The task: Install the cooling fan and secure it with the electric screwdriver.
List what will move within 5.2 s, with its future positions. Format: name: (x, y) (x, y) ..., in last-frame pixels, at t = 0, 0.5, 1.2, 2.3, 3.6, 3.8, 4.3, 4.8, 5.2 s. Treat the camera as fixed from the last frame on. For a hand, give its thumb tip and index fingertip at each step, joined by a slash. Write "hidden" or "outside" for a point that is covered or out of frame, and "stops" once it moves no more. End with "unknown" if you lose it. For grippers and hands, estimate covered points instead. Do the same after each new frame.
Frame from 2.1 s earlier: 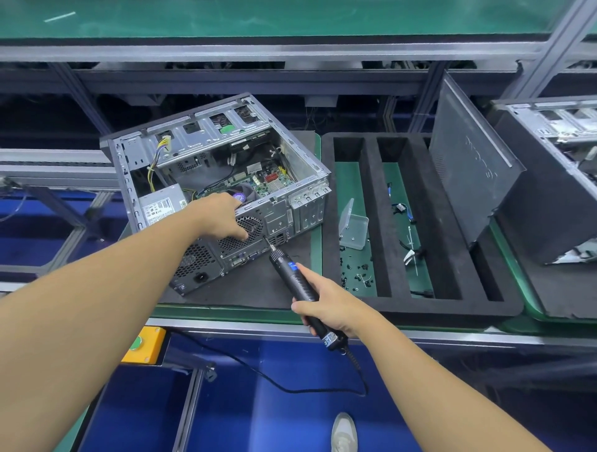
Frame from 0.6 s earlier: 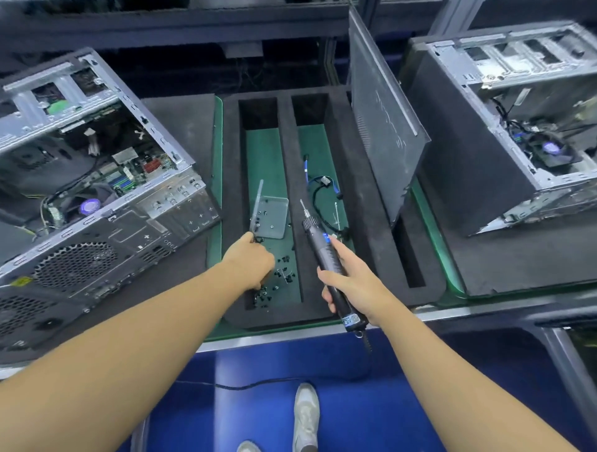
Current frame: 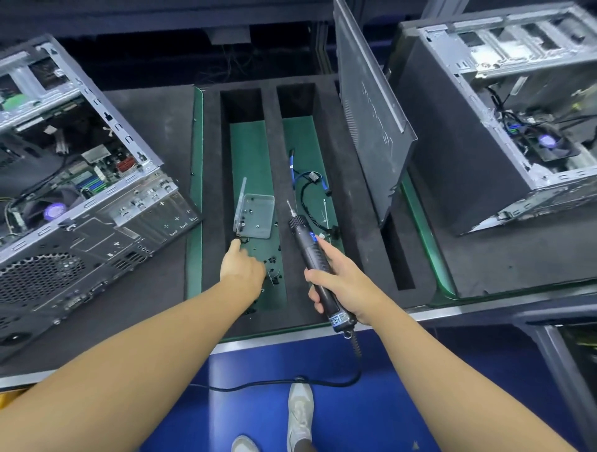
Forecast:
black electric screwdriver: (320, 270) (321, 270) (325, 269) (308, 276) (207, 372) (166, 415) (103, 431) (85, 413) (85, 404)
small screw: hidden hidden hidden (263, 212) (143, 263) (108, 288) (2, 355) outside outside
left hand: (247, 276)/(248, 275) (254, 281)/(251, 279) (235, 261)/(248, 260) (255, 191)/(261, 194) (135, 259)/(141, 242) (98, 285)/(109, 266) outside outside outside
right hand: (305, 275)/(308, 234) (305, 276)/(307, 236) (308, 274)/(308, 234) (294, 290)/(290, 239) (189, 395)/(178, 317) (150, 431)/(125, 357) outside/(71, 372) (59, 449)/(58, 356) (62, 443)/(65, 349)

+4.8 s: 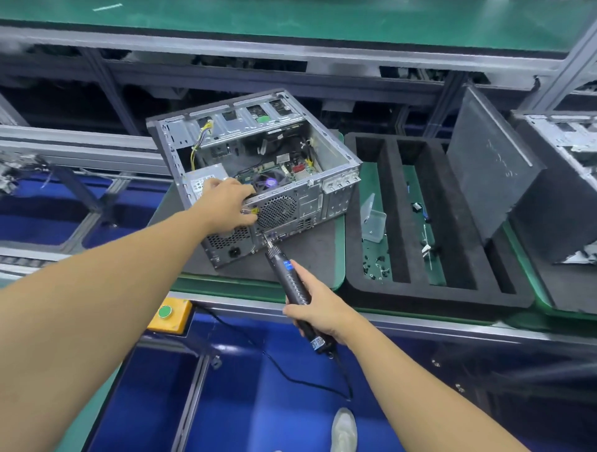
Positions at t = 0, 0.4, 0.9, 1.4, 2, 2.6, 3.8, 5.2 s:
black electric screwdriver: (298, 296) (292, 293) (298, 292) (296, 291) (296, 300) (295, 298) (294, 293) (381, 273)
left hand: (255, 212)/(246, 206) (255, 209)/(248, 201) (256, 209)/(248, 200) (256, 207)/(250, 199) (256, 208)/(249, 199) (257, 209)/(249, 199) (258, 208)/(250, 197) (235, 226)/(224, 206)
right hand: (284, 312)/(286, 259) (281, 311)/(283, 259) (285, 307)/(286, 255) (280, 304)/(284, 257) (282, 314)/(283, 262) (280, 311)/(283, 261) (279, 304)/(281, 257) (356, 278)/(364, 245)

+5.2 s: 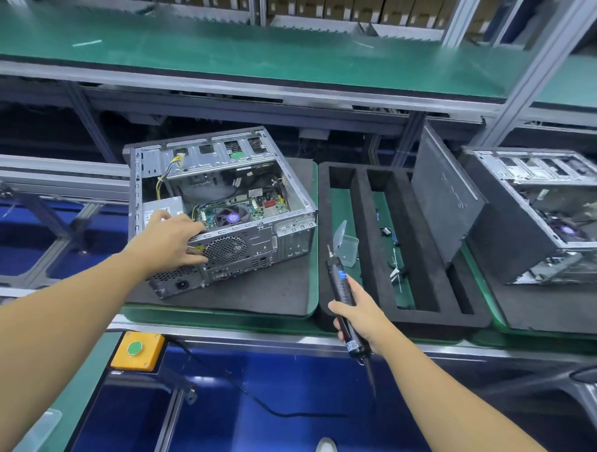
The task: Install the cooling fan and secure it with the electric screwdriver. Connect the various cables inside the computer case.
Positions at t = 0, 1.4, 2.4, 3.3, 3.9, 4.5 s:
black electric screwdriver: (346, 305) (324, 243) stops
open computer case: (222, 210) (223, 193) (218, 200) (220, 203) (221, 205) (219, 198)
left hand: (209, 259)/(198, 239) (310, 192)/(291, 193) (138, 194)/(134, 179) (159, 176)/(156, 158) (156, 180)/(150, 181) (229, 227)/(235, 205)
right hand: (328, 307)/(335, 274) (319, 235)/(327, 236) (291, 191)/(282, 170) (288, 219)/(298, 203) (293, 208)/(305, 171) (282, 208)/(277, 193)

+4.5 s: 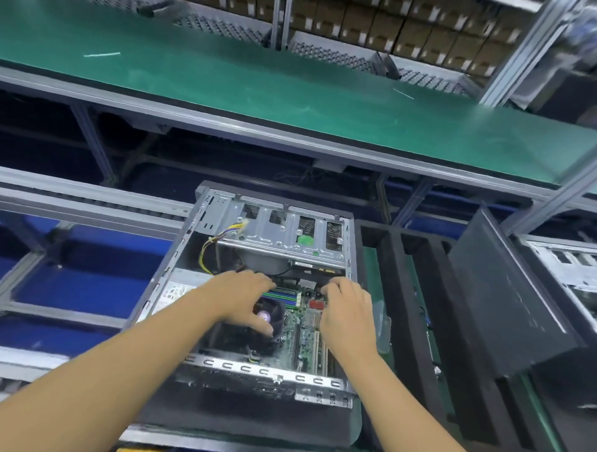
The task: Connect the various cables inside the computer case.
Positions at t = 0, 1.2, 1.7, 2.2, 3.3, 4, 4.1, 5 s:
yellow power cable with white connector: (217, 236) (217, 236) (229, 226) (228, 231) (261, 258) (257, 282) (257, 286) (266, 280)
left hand: (269, 332)/(272, 290) (269, 337)/(273, 278) (219, 247)/(218, 237) (221, 241)/(226, 235) (245, 271)/(246, 264) (244, 278)/(251, 277) (245, 282)/(250, 282) (261, 278)/(248, 285)
right hand: (332, 307)/(326, 284) (305, 308)/(299, 304) (263, 289)/(258, 280) (279, 277)/(268, 272) (277, 259)/(281, 244) (269, 291)/(278, 284) (269, 293)/(277, 288) (284, 312)/(289, 288)

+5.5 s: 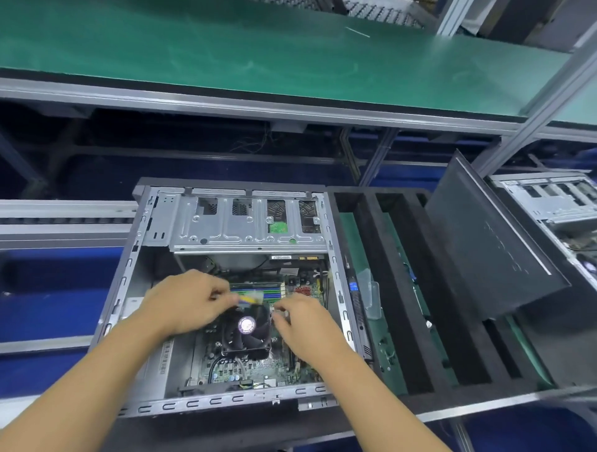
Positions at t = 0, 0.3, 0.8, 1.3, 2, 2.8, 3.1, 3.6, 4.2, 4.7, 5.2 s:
yellow power cable with white connector: (244, 299) (230, 266) (212, 277) (195, 287) stops
black cable with white label: (428, 322) (428, 322) (428, 322) (425, 321) (421, 319) (413, 267) (356, 267) (246, 284) (268, 329) (287, 323) (297, 313)
blue SATA cable: (410, 272) (410, 272) (410, 272) (410, 272) (410, 272) (380, 285) (362, 293) (346, 298) (372, 332) stops
left hand: (237, 290)/(217, 300) (223, 264)/(211, 282) (278, 279)/(281, 273) (408, 294)/(419, 289) (419, 309)/(417, 309) (406, 228)/(406, 247) (357, 215)/(370, 212) (233, 201)/(258, 210) (289, 272)/(298, 283) (289, 276)/(292, 281) (302, 323)/(298, 317)
right hand: (276, 309)/(274, 308) (300, 323)/(296, 305) (318, 297)/(296, 290) (453, 322)/(436, 312) (426, 313)/(425, 311) (416, 282)/(420, 266) (361, 304)/(376, 302) (253, 330)/(258, 317) (284, 252)/(269, 250) (289, 264)/(286, 260) (295, 273)/(302, 278)

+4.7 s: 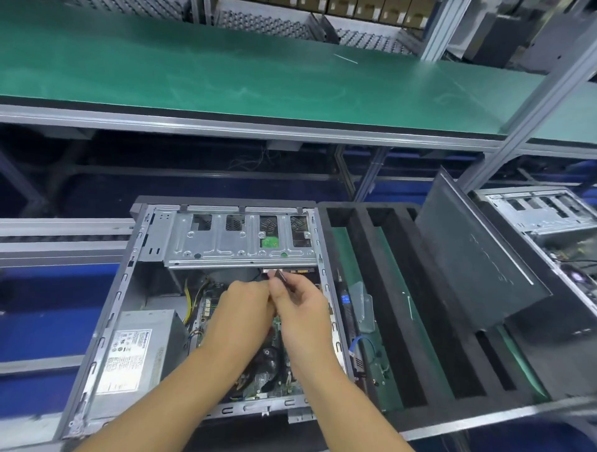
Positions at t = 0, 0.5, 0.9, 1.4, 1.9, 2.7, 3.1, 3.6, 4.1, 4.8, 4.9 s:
black cable with white label: (276, 336) (283, 323) (274, 340) (271, 343) (271, 342) (270, 341) (268, 320) (250, 315) (258, 310) (248, 291) (245, 275)
left hand: (277, 289)/(281, 294) (291, 336)/(287, 329) (286, 326)/(281, 325) (281, 329)/(286, 330) (283, 326)/(288, 329) (284, 323)/(285, 324) (250, 337)/(250, 344) (239, 283)/(250, 285) (247, 297)/(254, 296) (241, 289)/(242, 277) (236, 273)/(236, 261)
right hand: (277, 277)/(274, 274) (284, 287)/(291, 292) (302, 292)/(288, 291) (296, 289)/(287, 291) (304, 285)/(299, 298) (301, 282)/(290, 290) (293, 334)/(294, 316) (269, 339)/(266, 349) (279, 322)/(284, 338) (257, 346)/(253, 338) (260, 325)/(255, 320)

